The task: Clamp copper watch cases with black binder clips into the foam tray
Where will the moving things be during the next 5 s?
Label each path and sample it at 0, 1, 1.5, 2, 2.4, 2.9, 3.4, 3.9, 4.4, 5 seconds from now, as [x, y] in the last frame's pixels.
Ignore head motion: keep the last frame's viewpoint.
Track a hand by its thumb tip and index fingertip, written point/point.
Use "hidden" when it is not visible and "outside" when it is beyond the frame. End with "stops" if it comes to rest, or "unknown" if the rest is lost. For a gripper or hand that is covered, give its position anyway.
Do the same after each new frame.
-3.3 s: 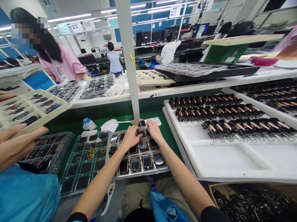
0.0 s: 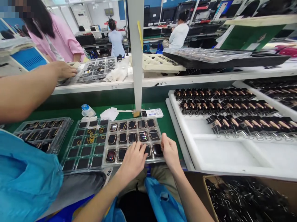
copper watch case: [147, 151] [147, 151] [144, 147] [141, 143] [139, 145] [145, 153] stops
left hand: [146, 152]/[147, 147] [144, 153]/[145, 148] [131, 155]/[134, 152] [138, 145]/[134, 141] [135, 146]/[138, 144] [130, 147]/[132, 146] [130, 139]/[132, 135] [133, 137]/[133, 136] [131, 133]/[133, 130] [130, 124]/[130, 122]
right hand: [163, 133]/[165, 147] [162, 129]/[166, 144] [141, 142]/[146, 154] [143, 137]/[140, 146] [137, 144]/[135, 146] [155, 128]/[157, 144] [148, 116]/[148, 130] [135, 128]/[136, 137] [159, 110]/[159, 126] [137, 115]/[142, 124]

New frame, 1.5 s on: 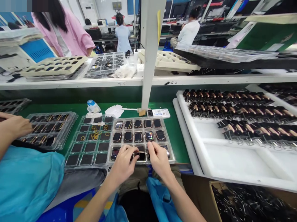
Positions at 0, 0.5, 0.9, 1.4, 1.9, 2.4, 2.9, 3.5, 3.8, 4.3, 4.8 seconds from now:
left hand: [138, 154]/[140, 152] [146, 145]/[142, 141] [143, 146]/[146, 144] [137, 146]/[139, 145] [137, 138]/[138, 134] [141, 136]/[141, 135] [138, 132]/[139, 129] [136, 123]/[137, 120] [143, 121]/[143, 117] [133, 121]/[134, 118] [129, 124]/[130, 122]
right hand: [149, 142]/[153, 154] [152, 137]/[147, 146] [146, 143]/[142, 146] [165, 128]/[166, 145] [159, 116]/[158, 131] [143, 127]/[144, 137] [171, 110]/[169, 127] [145, 114]/[150, 123] [143, 114]/[143, 121] [152, 106]/[155, 118] [138, 115]/[143, 123]

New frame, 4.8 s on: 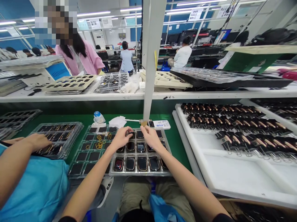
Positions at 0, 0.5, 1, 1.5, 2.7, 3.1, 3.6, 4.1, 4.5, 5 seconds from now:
left hand: [132, 134]/[133, 132] [131, 131]/[130, 129] [130, 142]/[130, 142] [132, 145]/[131, 142] [128, 163]/[127, 161] [129, 161]/[131, 158] [116, 164]/[120, 161] [117, 163]/[117, 161] [117, 150]/[119, 145] [120, 146]/[120, 144]
right hand: [141, 125]/[145, 133] [153, 118]/[154, 129] [146, 128]/[150, 140] [131, 140]/[134, 145] [132, 154]/[135, 161] [148, 138]/[148, 151] [128, 148]/[135, 160] [130, 145]/[132, 157] [130, 132]/[137, 145] [122, 141]/[126, 145]

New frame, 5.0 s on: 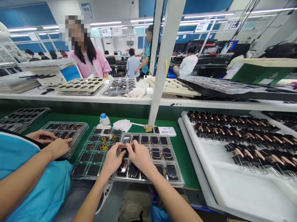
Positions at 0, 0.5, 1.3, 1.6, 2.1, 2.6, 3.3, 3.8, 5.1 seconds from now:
copper watch case: [126, 139] [126, 139] [126, 139] [134, 141] [128, 138] stops
left hand: [125, 150]/[124, 147] [125, 149]/[123, 148] [126, 138]/[128, 137] [134, 140]/[135, 139] [127, 136]/[129, 135] [129, 145]/[130, 142] [118, 164]/[116, 159] [118, 165]/[117, 160] [117, 156]/[120, 152]
right hand: [128, 145]/[131, 150] [145, 134]/[145, 148] [145, 131]/[149, 144] [137, 136]/[139, 144] [158, 130]/[159, 144] [133, 123]/[136, 134] [162, 148]/[162, 143] [224, 95]/[219, 101] unknown

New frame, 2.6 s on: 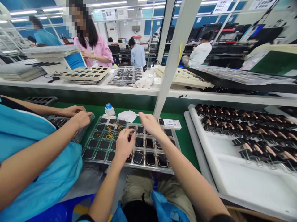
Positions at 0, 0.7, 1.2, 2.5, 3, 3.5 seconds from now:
clear tray with twelve copper watches: [232, 75] [232, 75] [232, 75] hidden [156, 146] [152, 145]
left hand: [134, 134]/[135, 132] [124, 152]/[122, 147] [123, 152]/[122, 148] [123, 144]/[125, 141] [121, 134]/[133, 139] [132, 142]/[132, 136]
right hand: [139, 114]/[143, 125] [168, 139]/[168, 134] [244, 86]/[236, 92] unknown

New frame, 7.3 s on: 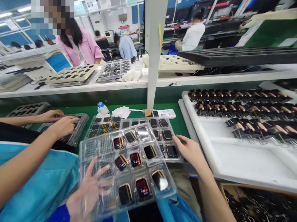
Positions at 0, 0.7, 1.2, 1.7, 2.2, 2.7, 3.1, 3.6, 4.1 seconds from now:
right hand: [174, 137]/[174, 137] [177, 135]/[176, 133] [165, 118]/[165, 117] [166, 117]/[166, 116] [180, 105]/[179, 115] [193, 111]/[186, 124] [181, 123]/[179, 135] [178, 125]/[177, 133] [192, 119]/[193, 133]

